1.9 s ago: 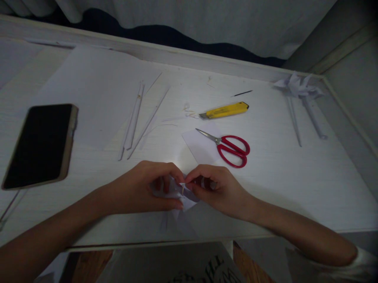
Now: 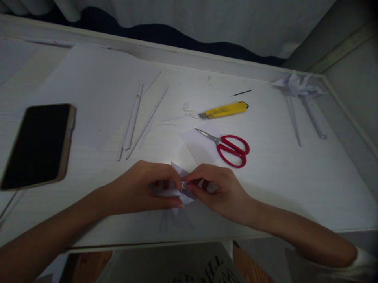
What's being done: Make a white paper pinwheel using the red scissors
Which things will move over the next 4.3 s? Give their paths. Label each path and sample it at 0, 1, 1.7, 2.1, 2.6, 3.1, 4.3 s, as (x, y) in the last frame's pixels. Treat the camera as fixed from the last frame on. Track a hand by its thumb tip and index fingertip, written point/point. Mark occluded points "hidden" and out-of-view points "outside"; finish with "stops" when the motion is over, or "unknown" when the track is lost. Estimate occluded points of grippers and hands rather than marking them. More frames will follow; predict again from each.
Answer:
left hand: (178, 205)/(178, 192) (179, 205)/(177, 193) (179, 206)/(177, 193) (179, 204)/(180, 186) (180, 202)/(181, 182) (181, 202)/(182, 186) (180, 203)/(185, 189)
right hand: (190, 189)/(183, 184) (192, 185)/(183, 182) (191, 188)/(185, 185) (191, 188)/(184, 183) (192, 186)/(185, 183) (192, 186)/(185, 182) (195, 182)/(184, 179)

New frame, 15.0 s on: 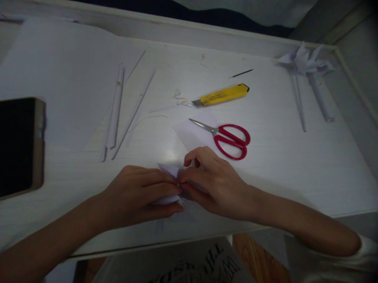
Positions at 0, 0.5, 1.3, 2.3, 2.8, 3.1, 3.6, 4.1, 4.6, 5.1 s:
left hand: (176, 206)/(179, 192) (177, 204)/(177, 191) (184, 202)/(179, 191) (182, 206)/(179, 193) (184, 203)/(179, 192) (182, 200)/(181, 187) (182, 198)/(179, 189) (179, 200)/(177, 189) (178, 200)/(178, 189) (179, 200)/(178, 184)

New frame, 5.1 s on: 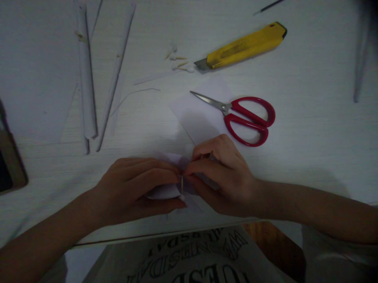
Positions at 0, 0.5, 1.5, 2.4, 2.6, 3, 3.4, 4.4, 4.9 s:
left hand: (180, 199)/(178, 182) (180, 200)/(182, 187) stops

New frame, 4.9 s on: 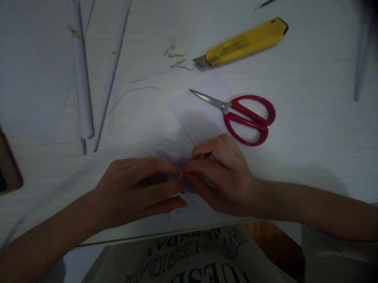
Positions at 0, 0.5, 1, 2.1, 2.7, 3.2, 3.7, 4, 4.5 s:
white folded paper pinwheel: (180, 181) (181, 184) (181, 189) (181, 190) (182, 183) stops
left hand: (175, 197)/(181, 189) (179, 197)/(183, 187) (183, 202)/(181, 187) (182, 199)/(180, 187) stops

